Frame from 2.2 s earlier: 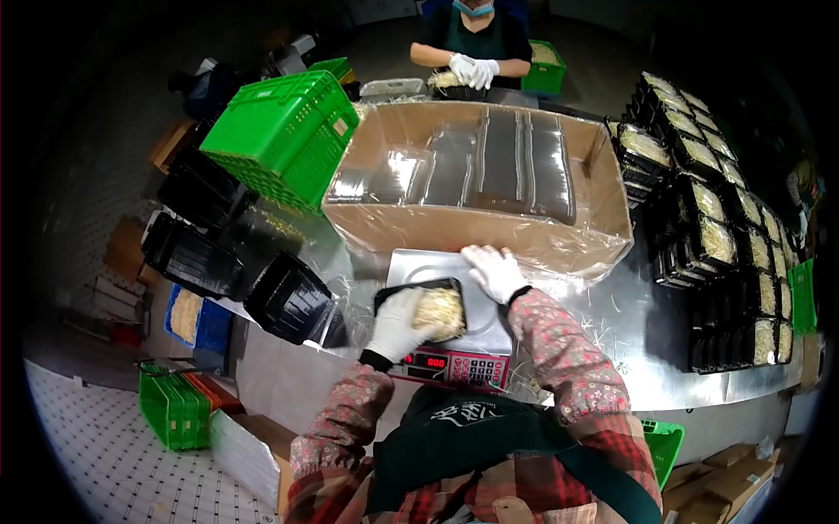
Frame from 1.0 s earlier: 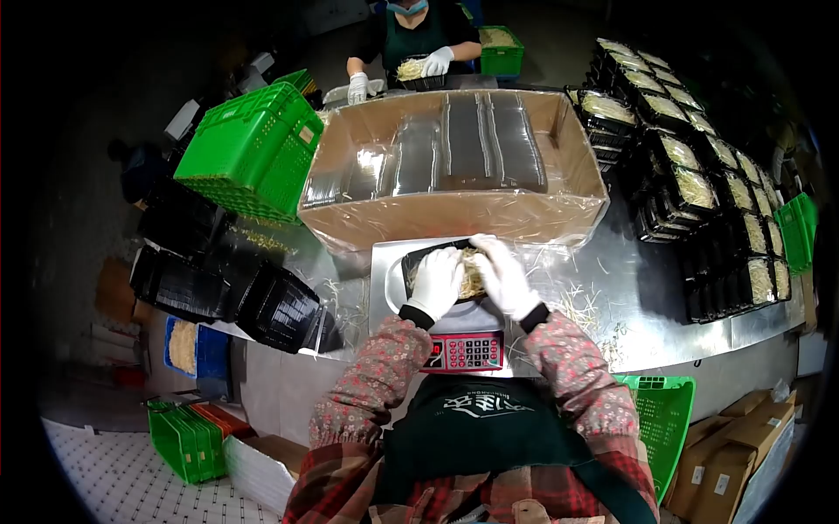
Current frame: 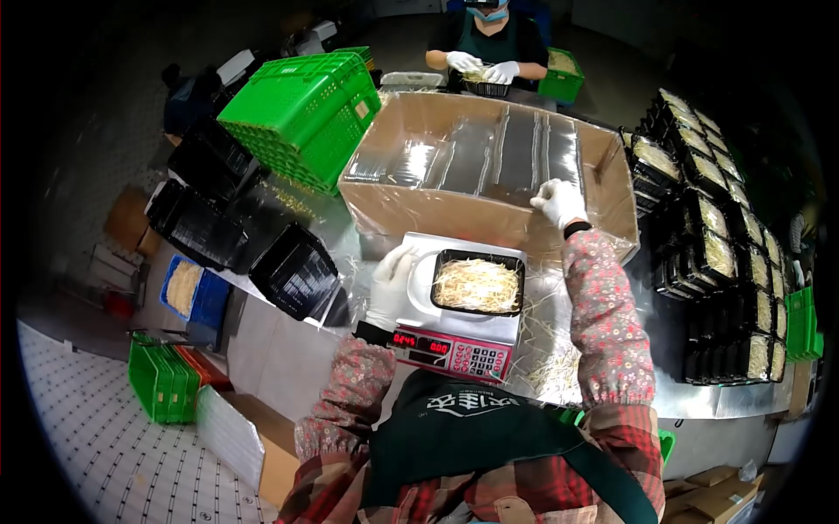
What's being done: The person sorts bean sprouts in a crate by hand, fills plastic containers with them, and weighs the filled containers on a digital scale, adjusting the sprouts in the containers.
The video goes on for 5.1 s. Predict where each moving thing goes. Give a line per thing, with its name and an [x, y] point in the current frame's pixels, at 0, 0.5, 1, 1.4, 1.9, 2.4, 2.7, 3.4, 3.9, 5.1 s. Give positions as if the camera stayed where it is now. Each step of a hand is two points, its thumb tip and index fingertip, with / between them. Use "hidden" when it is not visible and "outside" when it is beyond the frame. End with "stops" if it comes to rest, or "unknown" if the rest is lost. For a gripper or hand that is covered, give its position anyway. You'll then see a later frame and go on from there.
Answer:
black plastic tray: [477, 283] [477, 283] [477, 283] [477, 283] [477, 283] [482, 283] [473, 285] [475, 283] [478, 280] [675, 318]
clear plastic lid: hidden [511, 212] [514, 227] [523, 229] [472, 286] [482, 280] [473, 283] [476, 281] [478, 279] [675, 317]
left hand: [407, 258]/[410, 245] [439, 279]/[436, 264] [443, 273]/[440, 273] [465, 277]/[464, 273] [412, 236]/[437, 233] [455, 257]/[453, 253] [437, 259]/[440, 256] [434, 308]/[429, 300] [452, 297]/[466, 310] [453, 258]/[440, 237]
right hand: [536, 201]/[543, 199] [546, 226]/[547, 214] [565, 245]/[567, 238] [576, 255]/[580, 248] [515, 313]/[512, 294] [524, 266]/[527, 256] [509, 261]/[508, 262] [512, 309]/[518, 309] [497, 250]/[506, 247] [674, 329]/[674, 331]

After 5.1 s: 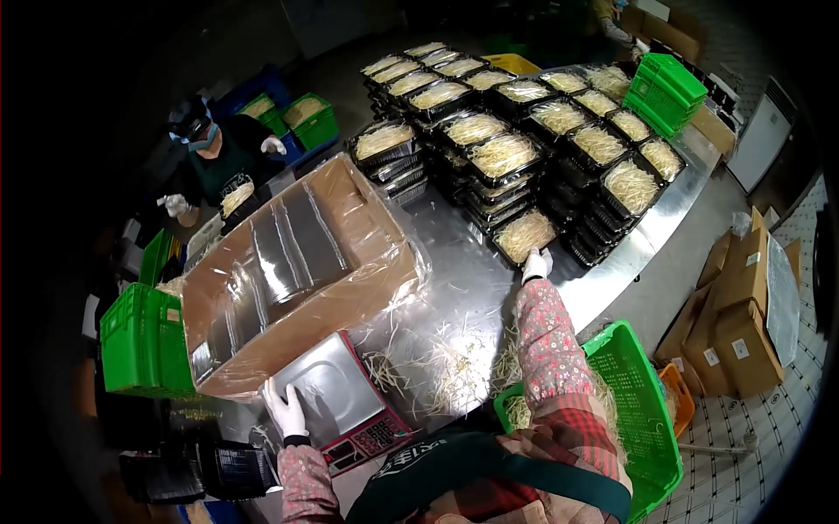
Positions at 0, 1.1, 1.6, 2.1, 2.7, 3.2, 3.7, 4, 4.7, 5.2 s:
black plastic tray: hidden [220, 470] [200, 464] [428, 339] [438, 340] stops
left hand: [288, 387]/[270, 379] [232, 465]/[216, 462] [209, 456]/[210, 461] [428, 366]/[438, 363] [553, 422]/[554, 395] [558, 404]/[551, 389] [566, 410]/[561, 388] [576, 400]/[564, 375] [596, 420]/[591, 409] [581, 420]/[592, 398]
right hand: [533, 244]/[537, 243] [386, 341]/[381, 318] [386, 357]/[388, 329] [420, 470]/[417, 453] [605, 459]/[610, 454] [592, 422]/[607, 428] [589, 406]/[601, 421] [595, 409]/[606, 425] [614, 421]/[617, 420] [625, 442]/[626, 447]

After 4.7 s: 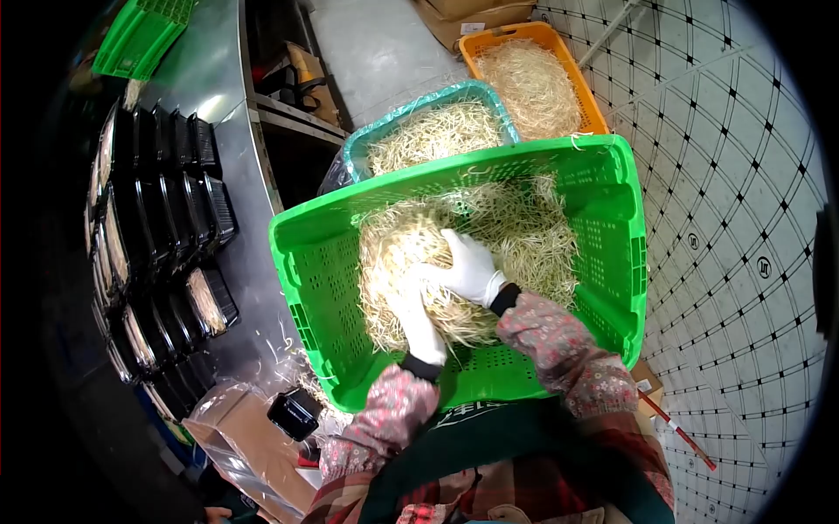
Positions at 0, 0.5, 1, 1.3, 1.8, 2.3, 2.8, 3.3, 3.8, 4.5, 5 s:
left hand: [412, 287]/[406, 271] [409, 299]/[386, 271] [452, 357]/[457, 330] [431, 242]/[414, 217] [420, 260]/[415, 244] [447, 312]/[413, 260] [419, 272]/[405, 243] [441, 322]/[439, 282] [415, 300]/[401, 258] [426, 313]/[413, 278] [443, 330]/[429, 291]
right hand: [418, 271]/[443, 230] [494, 216]/[512, 204] [494, 334]/[480, 303] [448, 227]/[444, 197] [457, 249]/[454, 236] [484, 306]/[469, 246] [466, 242]/[460, 215] [493, 304]/[469, 278] [495, 269]/[480, 228] [486, 273]/[472, 247] [476, 321]/[467, 288]

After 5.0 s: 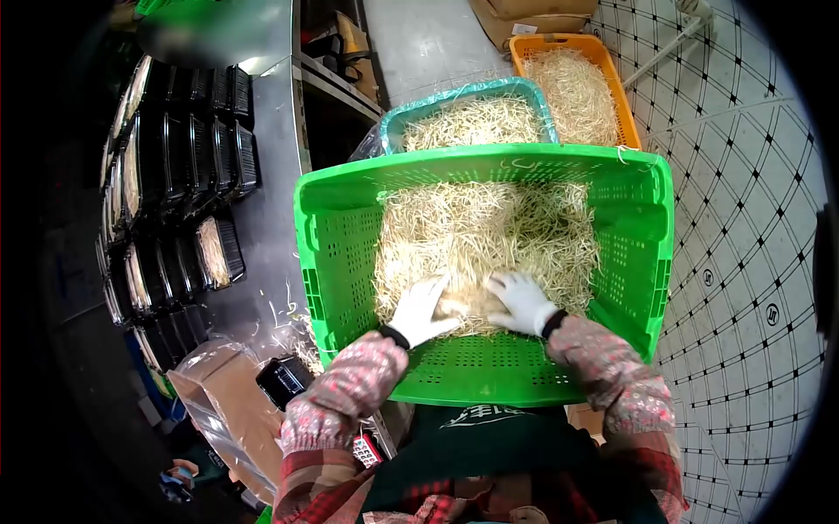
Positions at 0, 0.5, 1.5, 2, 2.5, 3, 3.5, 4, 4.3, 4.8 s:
left hand: [456, 320]/[449, 277] [455, 330]/[445, 275] [442, 325]/[437, 271] [462, 257]/[460, 207] [437, 287]/[437, 254] [426, 299]/[405, 264] [435, 268]/[447, 272] [425, 281]/[431, 276] [291, 340]/[298, 308] [270, 403]/[264, 410]
right hand: [492, 316]/[488, 281] [485, 305]/[483, 254] [513, 251]/[527, 214] [506, 263]/[495, 207] [549, 227]/[554, 213] [515, 233]/[534, 212] [471, 290]/[478, 221] [452, 233]/[487, 218] [446, 309]/[453, 248] [475, 251]/[483, 208]

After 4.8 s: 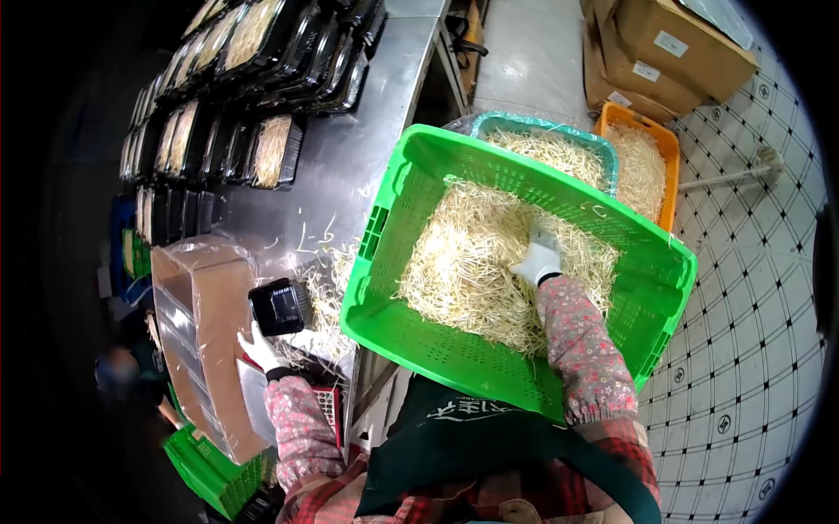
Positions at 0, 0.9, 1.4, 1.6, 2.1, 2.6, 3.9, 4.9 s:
black plastic tray: [279, 307] [228, 348] [238, 416] [246, 421] [246, 414] [246, 413] [244, 415] [235, 423]
handful of bean sprouts: [527, 233] [339, 291] [233, 423] [246, 425] [247, 411] [245, 405] [243, 409] [236, 420]
left hand: [254, 321]/[242, 326] [219, 358]/[197, 361] [243, 424]/[233, 415] [242, 432]/[224, 431] [247, 415]/[232, 408] [248, 417]/[233, 410] [249, 423]/[234, 416] [245, 433]/[226, 420]
right hand: [515, 264]/[538, 231] [362, 323]/[338, 260] [239, 427]/[219, 417] [257, 424]/[237, 418] [257, 418]/[230, 406] [227, 391]/[227, 383] [228, 394]/[230, 386] [209, 383]/[209, 376]

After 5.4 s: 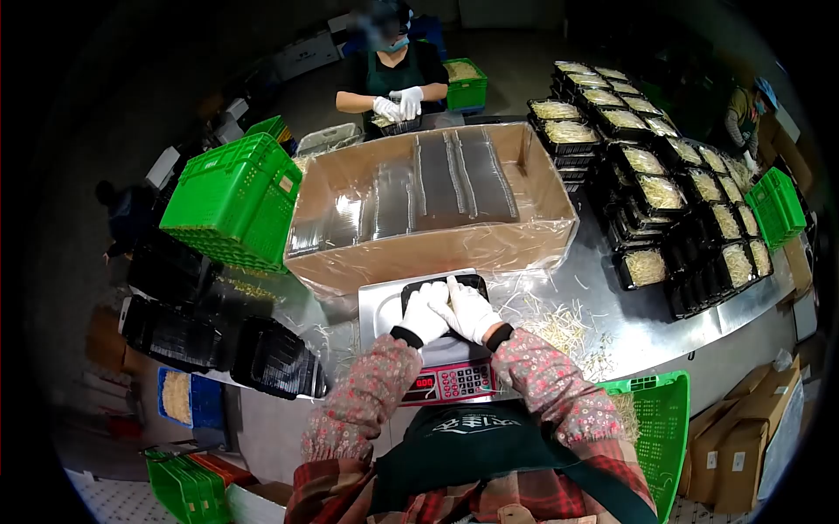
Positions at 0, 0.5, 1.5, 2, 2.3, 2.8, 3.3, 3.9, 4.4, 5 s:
black plastic tray: [444, 303] [446, 308] [439, 313] [439, 313] [444, 311] [448, 311] [446, 314] [434, 308] [459, 311] [654, 261]
clear plastic lid: hidden hidden [405, 288] [421, 300] [443, 309] [447, 309] [446, 312] [434, 306] [459, 310] [655, 257]
handful of bean sprouts: [446, 300] [457, 308] [440, 312] [440, 312] [444, 312] [448, 311] [446, 314] [427, 311] [459, 311] [655, 258]
left hand: [455, 306]/[447, 294] [458, 314]/[441, 282] [349, 281]/[348, 265] [375, 317]/[350, 290] [405, 310]/[402, 298] [409, 298]/[410, 296] [412, 337]/[412, 336] [439, 332]/[460, 336] [440, 329]/[443, 341] [522, 327]/[514, 296]
right hand: [434, 304]/[453, 278] [460, 217]/[460, 209] [488, 295]/[485, 292] [492, 291]/[483, 271] [481, 295]/[482, 280] [474, 282]/[475, 286] [484, 327]/[490, 326] [422, 288]/[429, 268] [475, 297]/[474, 296] [657, 269]/[657, 271]

